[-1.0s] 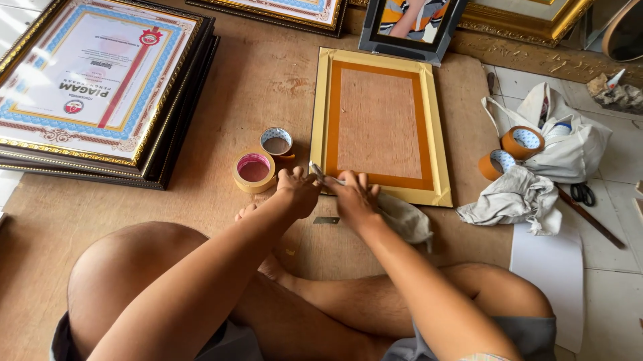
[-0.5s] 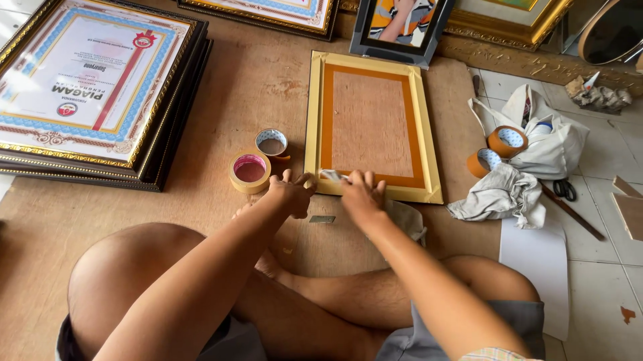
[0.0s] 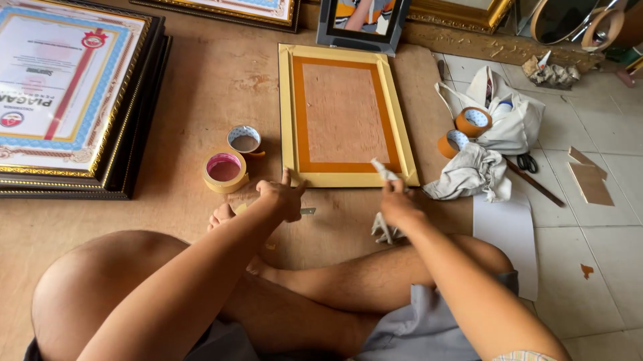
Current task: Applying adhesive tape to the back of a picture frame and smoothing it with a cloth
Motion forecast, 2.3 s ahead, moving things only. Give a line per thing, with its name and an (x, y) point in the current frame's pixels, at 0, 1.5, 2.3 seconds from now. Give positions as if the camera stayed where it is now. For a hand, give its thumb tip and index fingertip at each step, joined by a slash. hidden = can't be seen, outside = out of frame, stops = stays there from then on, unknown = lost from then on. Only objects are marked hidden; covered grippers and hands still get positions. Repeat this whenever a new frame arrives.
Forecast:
grey wiping cloth: (387, 219) (400, 207) (396, 226)
left hand: (296, 219)/(301, 182) (293, 220)/(295, 180) (306, 194)/(302, 169)
right hand: (391, 207)/(388, 183) (341, 190)/(341, 178) (378, 211)/(382, 225)

